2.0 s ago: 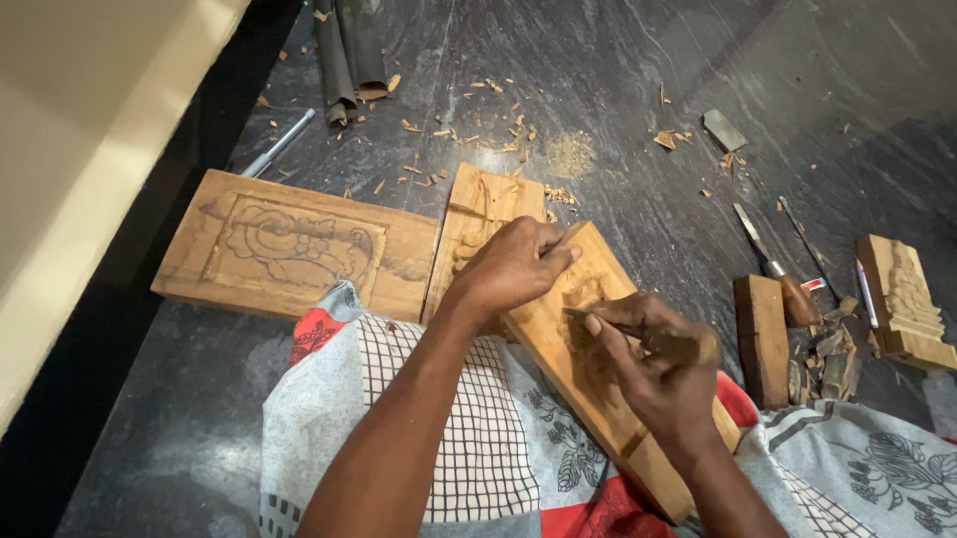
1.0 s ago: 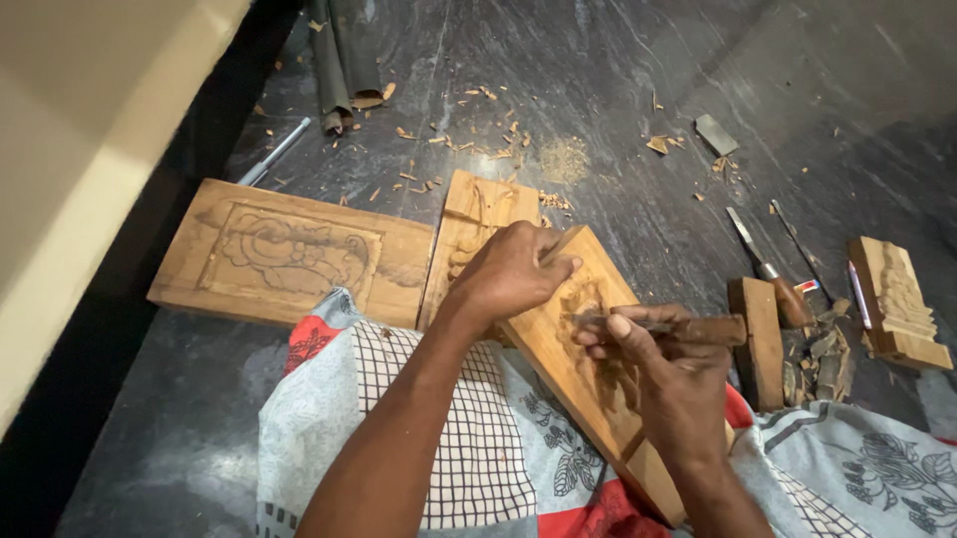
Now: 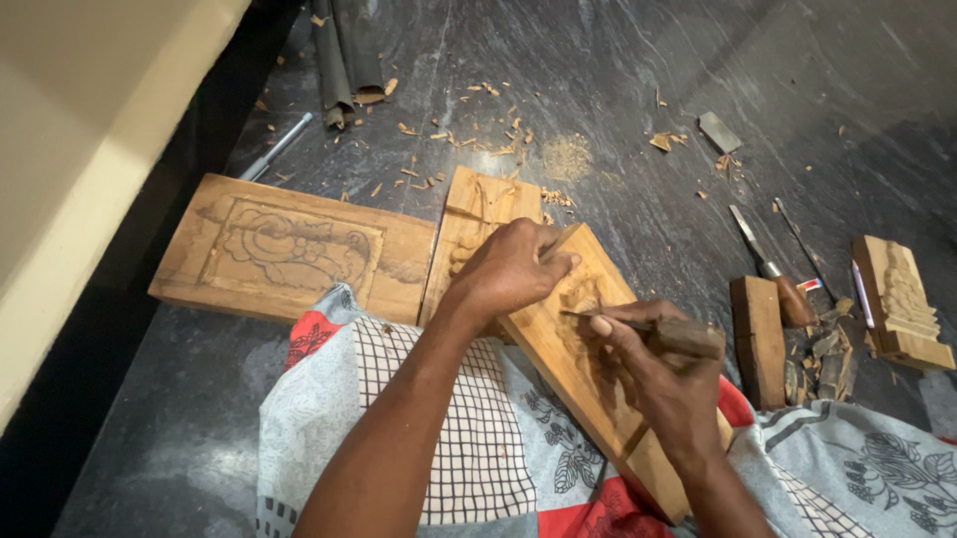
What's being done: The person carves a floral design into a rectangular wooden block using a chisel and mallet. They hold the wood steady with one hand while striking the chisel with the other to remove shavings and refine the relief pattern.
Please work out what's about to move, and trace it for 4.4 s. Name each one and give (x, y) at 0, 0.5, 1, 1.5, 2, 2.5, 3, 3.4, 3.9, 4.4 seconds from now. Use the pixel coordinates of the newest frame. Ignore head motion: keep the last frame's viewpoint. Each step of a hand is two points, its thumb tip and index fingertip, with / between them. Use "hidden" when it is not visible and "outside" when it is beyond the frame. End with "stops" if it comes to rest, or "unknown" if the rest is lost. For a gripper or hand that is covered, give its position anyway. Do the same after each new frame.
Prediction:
chisel with dark wooden handle: (652, 329) (634, 347) (644, 313) (659, 320) (639, 294) (611, 349) (677, 355) (654, 338) (643, 338) (627, 340)
left hand: (573, 260)/(557, 261) (571, 263)/(556, 259) (567, 264)/(557, 259) (568, 259)/(552, 252) (566, 258)/(552, 254) (562, 257)/(547, 252) (563, 258)/(543, 269) (561, 258)/(540, 269) (559, 256)/(534, 275) (556, 257)/(537, 267)
right hand: (606, 321)/(602, 314) (581, 337)/(591, 333) (618, 311)/(615, 303) (615, 316)/(614, 314) (595, 309)/(591, 308) (566, 327)/(573, 329) (650, 322)/(636, 332) (605, 329)/(600, 314) (589, 331)/(579, 314) (569, 321)/(570, 312)

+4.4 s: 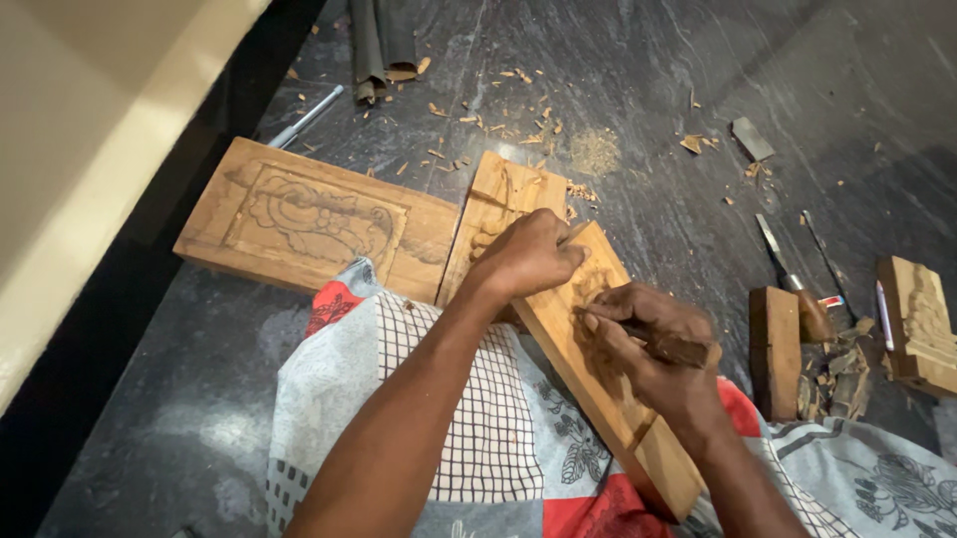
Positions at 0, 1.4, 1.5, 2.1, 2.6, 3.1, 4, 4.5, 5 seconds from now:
chisel with dark wooden handle: (649, 336) (648, 320) (641, 326) (667, 299) (643, 326) (652, 338) (679, 308) (635, 316) (632, 324)
left hand: (580, 252)/(559, 261) (583, 253)/(558, 267) (582, 253)/(558, 263) (586, 252)/(563, 258) (584, 250)/(562, 255) (579, 252)/(557, 250) (578, 251)/(560, 243) (576, 252)/(557, 247) (574, 252)/(557, 238)
right hand: (592, 314)/(593, 305) (589, 311)/(595, 309) (590, 304)/(597, 309) (634, 299)/(628, 294) (589, 318)/(589, 314) (597, 334)/(598, 324) (630, 316)/(628, 304) (590, 320)/(587, 311) (594, 343)/(591, 333)

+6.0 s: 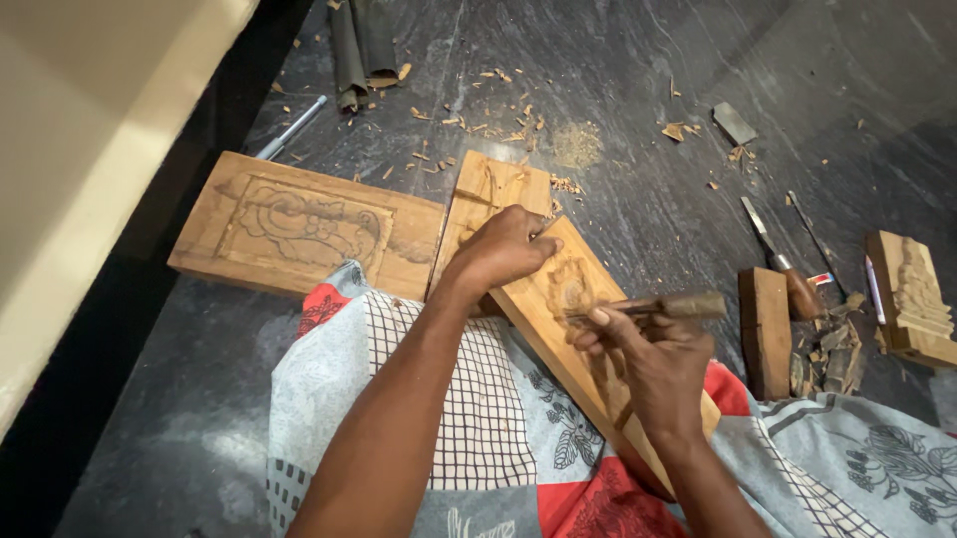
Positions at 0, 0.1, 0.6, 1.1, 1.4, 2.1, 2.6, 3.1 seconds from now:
long wooden block with carved relief: (601, 353) (600, 353) (600, 353) (598, 352) (599, 353) (614, 327) (654, 325) (733, 346)
chisel with dark wooden handle: (650, 306) (652, 311) (618, 332) (656, 346) (619, 358) (767, 401) outside outside
left hand: (558, 246)/(541, 243) (558, 244)/(540, 240) (559, 242)/(539, 229) (555, 244)/(541, 234) (556, 245)/(540, 246) (563, 220)/(561, 226) (587, 243)/(580, 240) (697, 222)/(664, 262)
right hand: (602, 309)/(597, 307) (604, 308)/(602, 304) (565, 316)/(572, 319) (600, 337)/(600, 332) (581, 347)/(585, 340) (722, 392)/(711, 380) outside/(945, 407) outside/(937, 398)

